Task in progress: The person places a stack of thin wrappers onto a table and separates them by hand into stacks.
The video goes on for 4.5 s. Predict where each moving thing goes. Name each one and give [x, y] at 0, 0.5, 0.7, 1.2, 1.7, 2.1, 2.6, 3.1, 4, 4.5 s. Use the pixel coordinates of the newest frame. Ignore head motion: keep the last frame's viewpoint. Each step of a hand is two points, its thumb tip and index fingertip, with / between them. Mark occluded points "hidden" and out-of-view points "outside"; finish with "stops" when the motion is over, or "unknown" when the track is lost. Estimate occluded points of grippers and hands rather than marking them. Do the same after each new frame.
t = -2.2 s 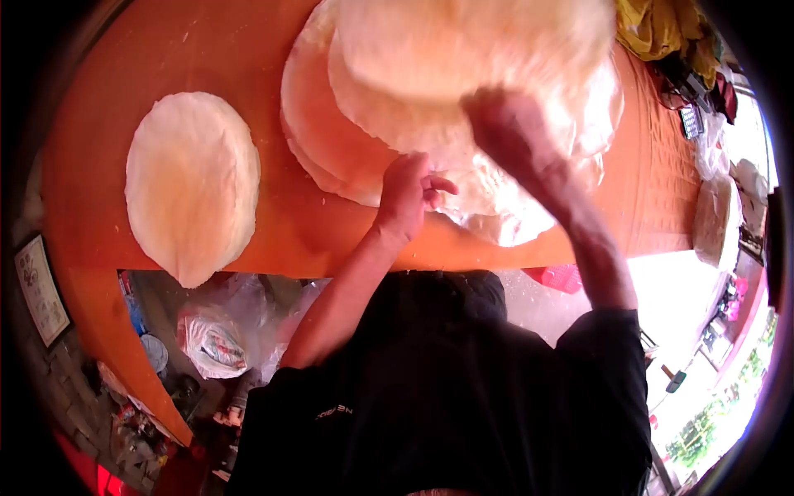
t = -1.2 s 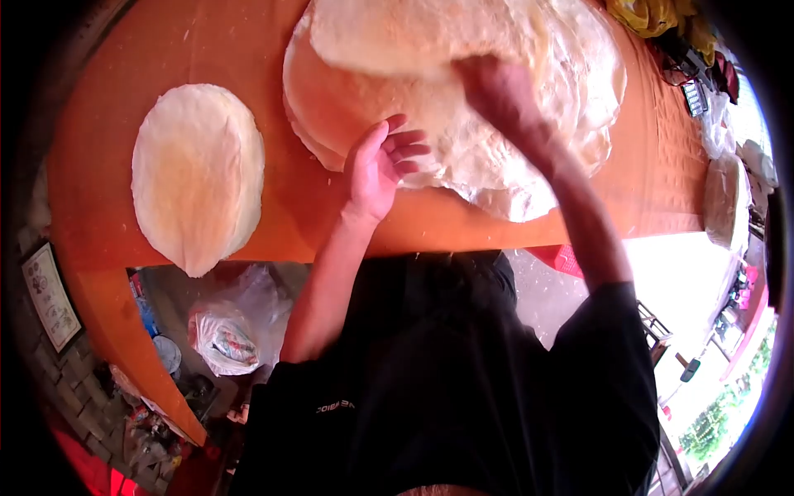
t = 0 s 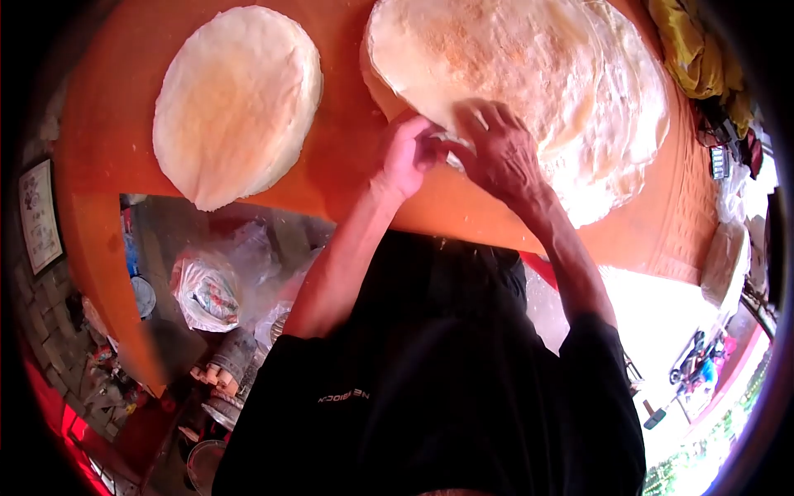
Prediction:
stack of thin round wrappers: [478, 62] [492, 56] [495, 35] [503, 22] [502, 29] [500, 28] [499, 18] [494, 48] [475, 66] [635, 67]
left hand: [425, 117]/[440, 121] [434, 125]/[441, 119] [442, 104]/[442, 99] [439, 89]/[433, 85] [442, 78]/[441, 78] [445, 67]/[446, 58] [468, 56]/[472, 50] [435, 104]/[441, 95] [388, 123]/[423, 118] [452, 126]/[460, 123]
right hand: [459, 135]/[463, 109] [615, 38]/[604, 25] [538, 71]/[540, 79] [529, 76]/[522, 80] [514, 77]/[507, 78] [503, 68]/[501, 71] [475, 63]/[490, 65] unknown

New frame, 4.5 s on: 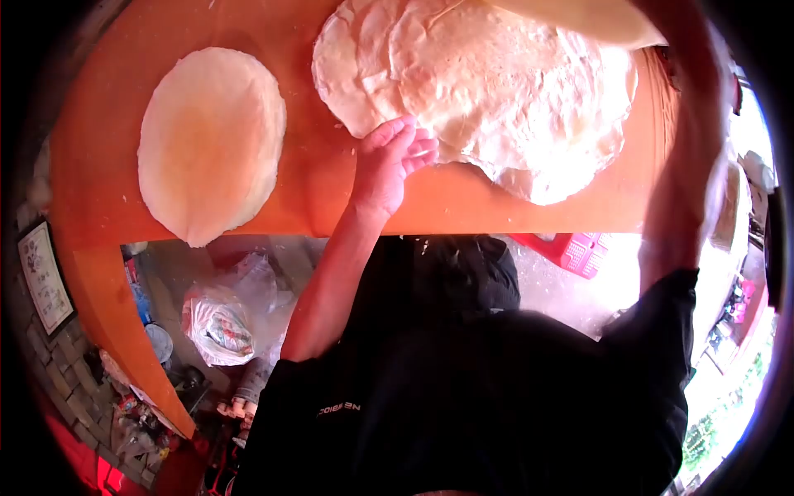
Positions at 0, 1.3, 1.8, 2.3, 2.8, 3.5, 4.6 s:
stack of thin round wrappers: [564, 15] [503, 77] [551, 43] [515, 36] [477, 73] [439, 86] [365, 90]
left hand: [406, 124]/[415, 119] [442, 106]/[455, 100] [446, 127]/[450, 124] [430, 113]/[443, 112] [411, 116]/[415, 104] [336, 115]/[337, 107] [263, 132]/[251, 121]
right hand: outside [487, 134]/[496, 113] [562, 83]/[556, 83] [533, 97]/[522, 95] [548, 158]/[545, 126] [546, 67]/[537, 70] outside

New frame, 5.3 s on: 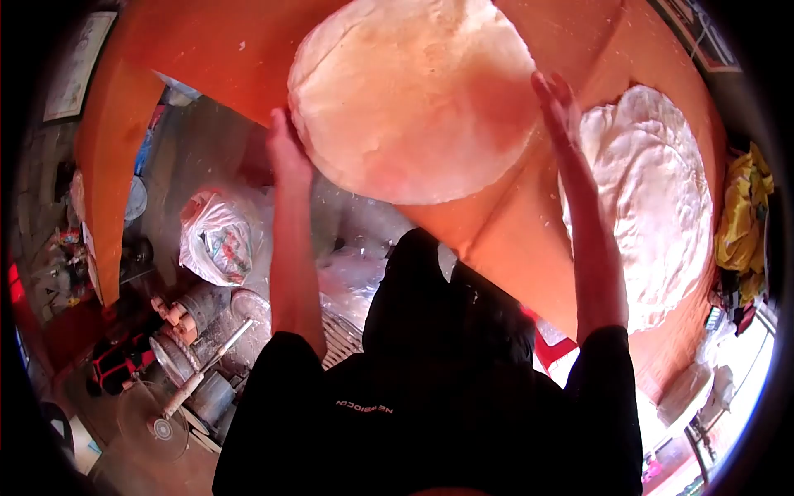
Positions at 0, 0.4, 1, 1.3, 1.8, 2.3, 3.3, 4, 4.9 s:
stack of thin round wrappers: [413, 97] [424, 99] [417, 91] [415, 78] [426, 85] [415, 108] [445, 95] stops
stack of thin round wrappers: hidden hidden hidden hidden hidden hidden [669, 225] [669, 245] [674, 248]
left hand: [279, 110]/[296, 101] [288, 107]/[315, 90] [288, 97]/[297, 90] [380, 49]/[378, 23] [320, 54]/[297, 35] [330, 97]/[320, 88] [432, 113]/[421, 90] [640, 239]/[640, 237] [648, 252]/[648, 257]
right hand: [528, 80]/[546, 75] [529, 79]/[535, 72] [517, 82]/[540, 64] [418, 135]/[432, 87] [500, 2]/outside [451, 17]/[459, 5] [641, 284]/[657, 267] [640, 293]/[641, 289] [647, 289]/[650, 276]

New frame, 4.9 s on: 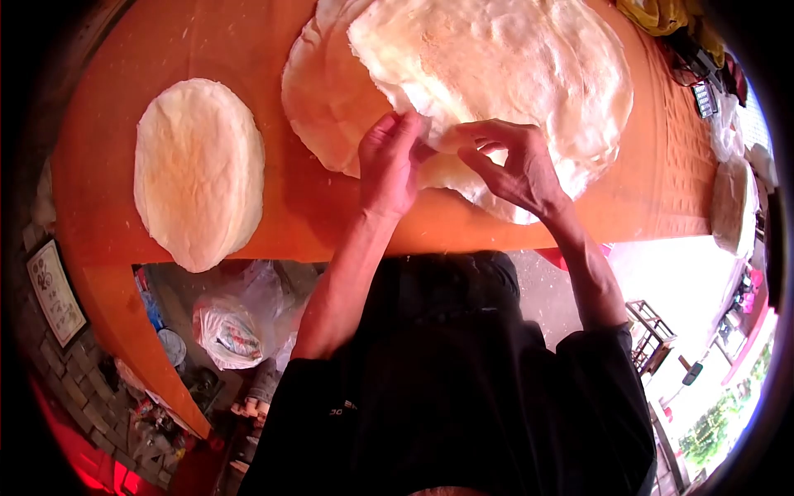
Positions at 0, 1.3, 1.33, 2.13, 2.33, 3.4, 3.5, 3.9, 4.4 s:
stack of thin round wrappers: [459, 68] [463, 98] [460, 99] [491, 90] [636, 96] [509, 85] [503, 80] [504, 89] [512, 92]
left hand: [414, 114]/[424, 117] [408, 170]/[411, 163] [408, 172]/[411, 165] [468, 188]/[465, 176] [468, 150]/[465, 141] [442, 129]/[451, 133] [424, 140]/[436, 141] [423, 131]/[443, 127] [446, 160]/[456, 163]
right hand: [464, 152]/[460, 133] [584, 84]/[566, 71] [542, 106]/[530, 100] [470, 123]/[475, 118] [692, 34]/[685, 24] [647, 42]/[638, 37] [539, 97]/[542, 98] [498, 121]/[502, 127] [498, 136]/[498, 137]

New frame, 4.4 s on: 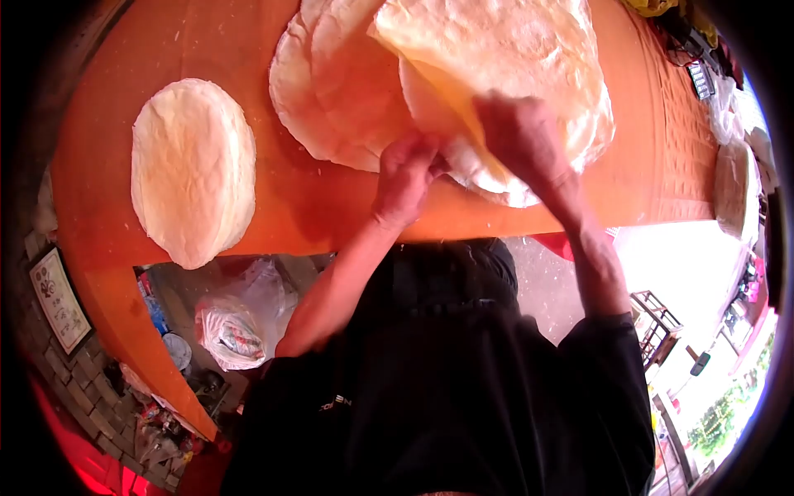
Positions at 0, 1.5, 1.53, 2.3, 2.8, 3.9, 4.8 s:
stack of thin round wrappers: [496, 68] [450, 98] [457, 98] [438, 75] [415, 37] [425, 24] [427, 22]
left hand: [433, 141]/[444, 144] [368, 167]/[392, 155] [368, 169]/[392, 157] [358, 152]/[390, 144] [334, 135]/[341, 130] [368, 126]/[380, 117] [376, 91]/[378, 98]
right hand: [485, 113]/[486, 115] [463, 150]/[469, 155] [463, 149]/[468, 154] [503, 106]/[505, 108] [448, 109]/[448, 108] [501, 22]/[501, 25] [446, 78]/[447, 86]

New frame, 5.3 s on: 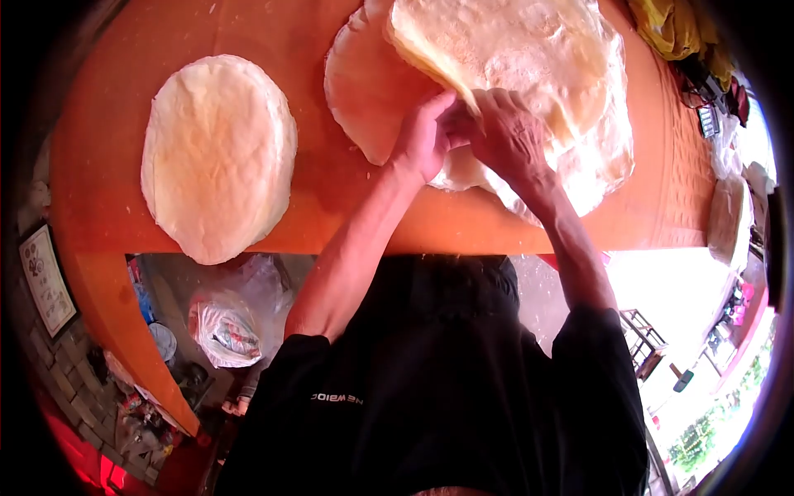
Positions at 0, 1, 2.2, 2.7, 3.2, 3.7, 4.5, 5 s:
stack of thin round wrappers: [499, 52] [616, 19] outside [480, 75] [456, 84] [415, 113] [423, 115] [190, 181]
left hand: [451, 93]/[474, 103] [442, 88]/[440, 88] [440, 83]/[447, 81] [417, 131]/[439, 127] [361, 117]/[389, 103] [295, 153]/[301, 128] [343, 146]/[334, 137] [131, 227]/[128, 208]

